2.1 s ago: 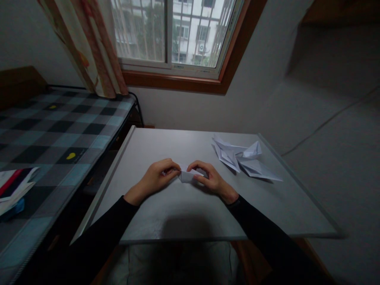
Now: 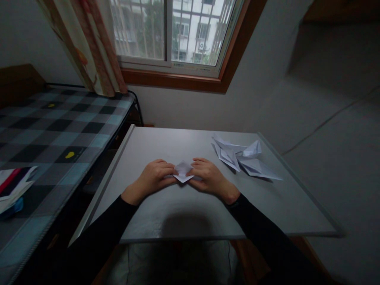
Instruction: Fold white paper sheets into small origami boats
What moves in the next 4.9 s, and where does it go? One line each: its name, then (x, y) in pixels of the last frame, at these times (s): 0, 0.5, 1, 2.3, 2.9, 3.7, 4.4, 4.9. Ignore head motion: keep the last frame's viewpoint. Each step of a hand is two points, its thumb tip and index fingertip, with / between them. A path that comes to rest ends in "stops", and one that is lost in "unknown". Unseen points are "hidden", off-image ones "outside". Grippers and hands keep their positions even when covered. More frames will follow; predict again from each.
white origami paper boat: (183, 173) (185, 164) (185, 163) (183, 163) (185, 163) (182, 173) stops
left hand: (179, 181)/(178, 177) (177, 173)/(179, 156) (178, 165)/(174, 162) (176, 168)/(175, 169) (184, 170)/(180, 166) (182, 167)/(182, 168) (181, 162)/(180, 165) (182, 164)/(180, 167)
right hand: (188, 180)/(186, 179) (185, 171)/(189, 177) (186, 167)/(183, 172) (181, 168)/(182, 168) (184, 167)/(183, 168) (181, 169)/(182, 172) (180, 171)/(180, 176) (183, 166)/(181, 168)

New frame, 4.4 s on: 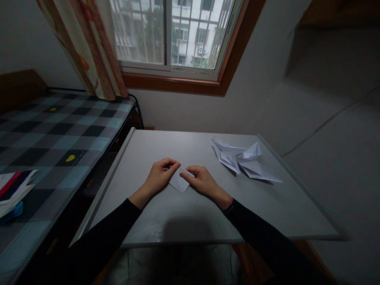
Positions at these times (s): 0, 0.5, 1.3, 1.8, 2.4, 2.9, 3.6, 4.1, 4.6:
white origami paper boat: (180, 178) (182, 176) (180, 165) (181, 166) (180, 166) (181, 169) (182, 162) stops
left hand: (181, 164)/(180, 168) (182, 167)/(180, 170) (174, 159)/(175, 155) (177, 163)/(177, 166) (179, 161)/(179, 164) (177, 158)/(177, 162) (174, 158)/(172, 157) (178, 167)/(172, 159) (179, 166)/(174, 164)
right hand: (180, 173)/(180, 179) (183, 169)/(181, 170) (187, 169)/(183, 163) (188, 163)/(187, 164) (183, 162)/(182, 165) (185, 162)/(184, 163) (192, 159)/(196, 159) (194, 157)/(197, 158) (186, 164)/(188, 164)

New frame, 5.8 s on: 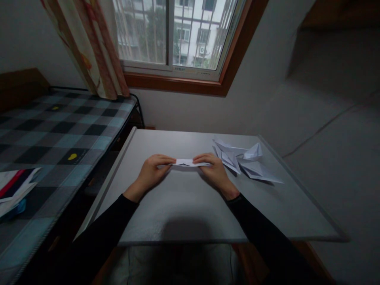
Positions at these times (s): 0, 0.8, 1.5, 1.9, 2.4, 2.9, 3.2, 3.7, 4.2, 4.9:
white origami paper boat: (185, 164) (184, 163) (182, 166) (182, 167) (180, 168) (181, 170) (186, 171) (240, 161) (249, 160) (247, 154)
left hand: (174, 165)/(176, 163) (179, 185)/(185, 166) (173, 170)/(175, 161) (169, 164)/(172, 163) (168, 162)/(170, 164) (179, 178)/(177, 164) (179, 179)/(179, 167) (174, 173)/(176, 165) stops
right hand: (197, 164)/(193, 164) (187, 181)/(181, 163) (190, 171)/(187, 162) (195, 164)/(192, 162) (191, 168)/(189, 163) (196, 166)/(193, 163) (204, 167)/(201, 167) (259, 165)/(256, 163) (261, 167)/(262, 163) (242, 179)/(244, 165)

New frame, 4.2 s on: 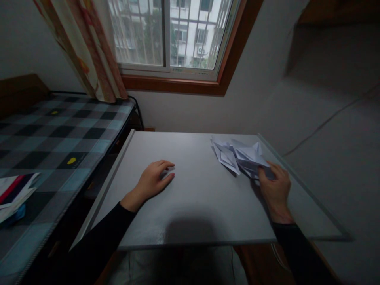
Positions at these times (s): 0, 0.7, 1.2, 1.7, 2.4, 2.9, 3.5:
left hand: (172, 175)/(174, 168) (172, 172)/(174, 166) (179, 186)/(179, 163) (180, 192)/(180, 167) (181, 192)/(181, 167) (181, 193)/(179, 167) (180, 187)/(180, 169)
right hand: (260, 167)/(261, 162) (241, 179)/(242, 165) (189, 181)/(186, 159) (186, 184)/(185, 163) unknown

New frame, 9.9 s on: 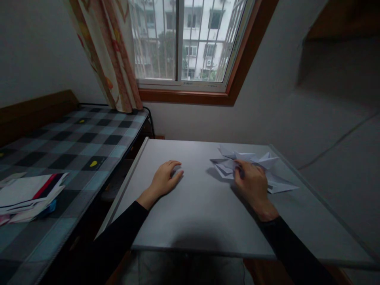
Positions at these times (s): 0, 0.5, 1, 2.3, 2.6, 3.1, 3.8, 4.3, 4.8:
white origami paper boat: (226, 168) (188, 171) (181, 162) (190, 170) (190, 168) (188, 165) (185, 176) (187, 174) (189, 172)
left hand: (183, 172)/(182, 165) (187, 167)/(187, 166) (183, 160)/(182, 163) (191, 176)/(187, 178) (189, 173)/(187, 171) (188, 170)/(186, 163) (185, 168)/(188, 166) (193, 176)/(193, 167) (189, 170)/(191, 175)
right hand: (235, 169)/(232, 161) (194, 171)/(190, 173) (190, 175)/(192, 168) (194, 173)/(191, 164) (194, 170)/(196, 157) (192, 174)/(192, 159) (188, 182)/(182, 169) (197, 176)/(185, 165) (192, 173)/(189, 168)

